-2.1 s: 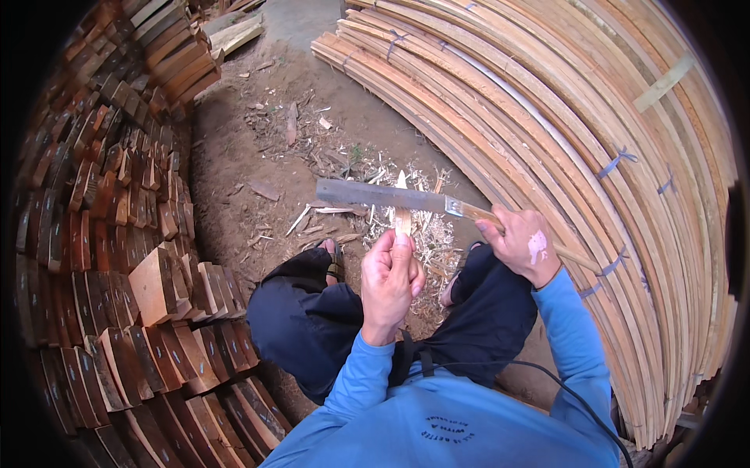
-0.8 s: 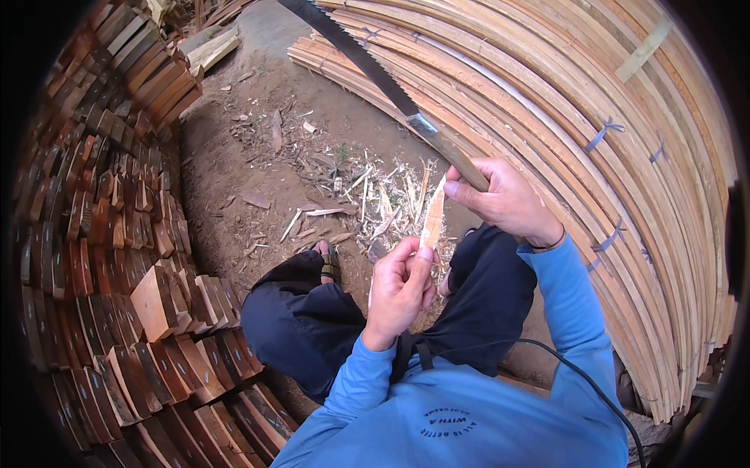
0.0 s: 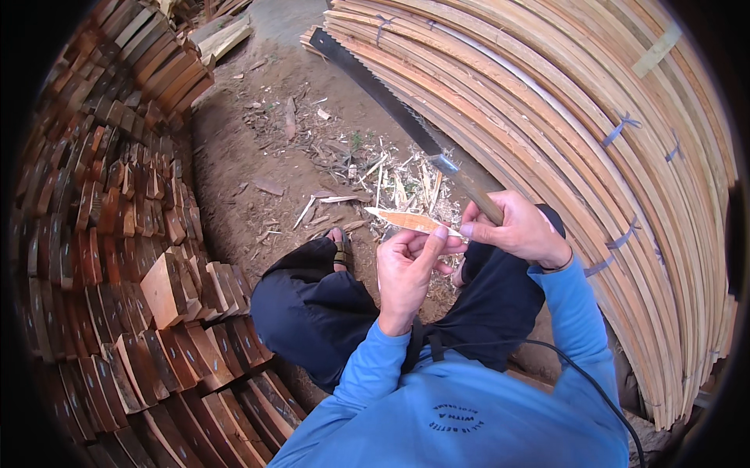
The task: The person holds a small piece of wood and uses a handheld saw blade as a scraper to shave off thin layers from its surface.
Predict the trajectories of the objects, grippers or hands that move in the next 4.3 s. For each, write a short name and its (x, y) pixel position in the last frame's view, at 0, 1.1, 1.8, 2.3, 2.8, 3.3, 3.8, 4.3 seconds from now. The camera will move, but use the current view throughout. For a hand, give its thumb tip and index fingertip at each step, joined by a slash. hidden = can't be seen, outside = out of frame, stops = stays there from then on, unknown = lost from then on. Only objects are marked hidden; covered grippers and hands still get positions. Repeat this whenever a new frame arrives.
hand saw with wooden handle: (444, 165) (448, 124) (469, 107) (471, 199) (468, 220) (458, 208) (482, 163) (454, 211)
small pointed piece of wood: (414, 222) (433, 223) (460, 225) (402, 195) (397, 192) (391, 189) (397, 192) (396, 196)
left hand: (440, 228)/(446, 229) (423, 236)/(423, 232) (434, 248)/(442, 275) (399, 228)/(410, 246) (392, 232)/(402, 250) (387, 226)/(398, 245) stops
right hand: (462, 233)/(469, 231) (463, 193)/(469, 195) (478, 181)/(477, 183) (496, 219)/(522, 230) (485, 234)/(516, 229) (484, 219)/(515, 228) (500, 181)/(521, 201) (477, 220)/(508, 220)

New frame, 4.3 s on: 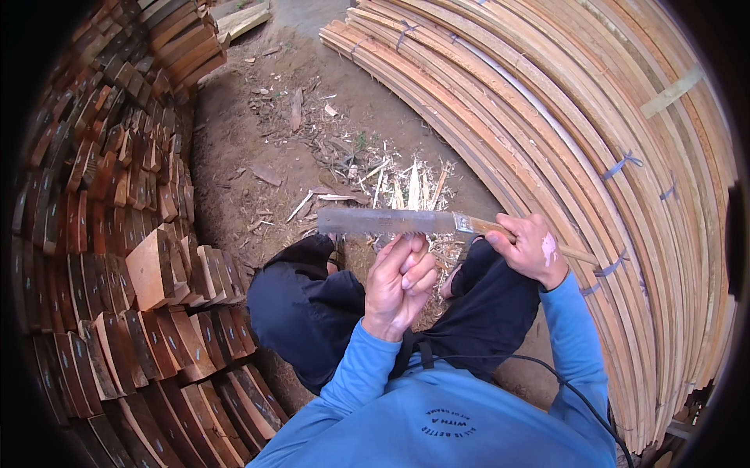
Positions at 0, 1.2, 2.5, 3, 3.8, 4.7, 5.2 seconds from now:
hand saw with wooden handle: (463, 223) (496, 215) (484, 232) (471, 225) (467, 223) (489, 175) (471, 224)
small pointed piece of wood: (414, 201) (427, 210) (424, 193) (411, 197) (419, 197) (445, 206) (416, 196)
left hand: (404, 234)/(412, 246) (418, 234)/(429, 248) (415, 241)/(425, 262) (407, 236)/(415, 252) (411, 236)/(419, 254) (424, 249)/(434, 268) (413, 237)/(422, 254)
right hand: (485, 235)/(512, 239) (514, 226)/(532, 244) (504, 241)/(526, 250) (492, 237)/(519, 244) (490, 236)/(516, 242) (504, 204)/(521, 222) (495, 232)/(516, 245)

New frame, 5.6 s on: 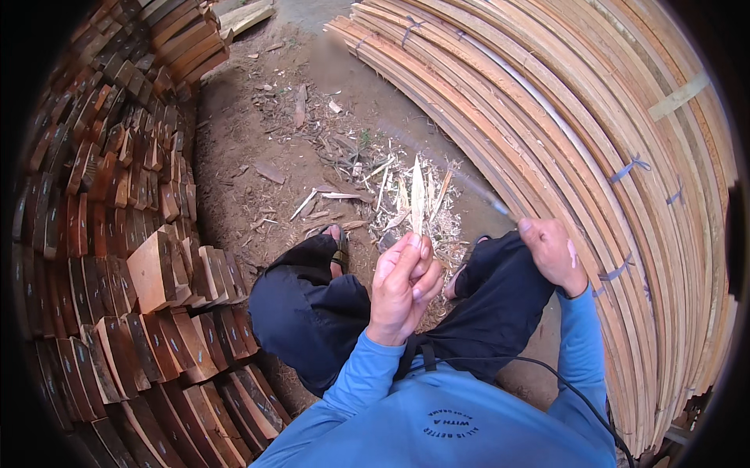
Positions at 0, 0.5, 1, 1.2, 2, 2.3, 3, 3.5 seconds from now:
hand saw with wooden handle: (499, 207) (509, 182) (482, 224) (504, 192) (526, 204) (482, 226) (490, 195) (504, 198)
small pointed piece of wood: (417, 199) (426, 201) (428, 205) (428, 207) (450, 193) (457, 189) (433, 199) (430, 195)
left hand: (412, 238)/(422, 256) (421, 254)/(431, 275) unknown
right hand: (518, 223)/(534, 245) (527, 202)/(541, 226) (504, 234)/(523, 245) (520, 212)/(533, 228) (538, 236)/(538, 253) (507, 252)/(513, 269) (514, 225)/(516, 249) (514, 230)/(524, 245)

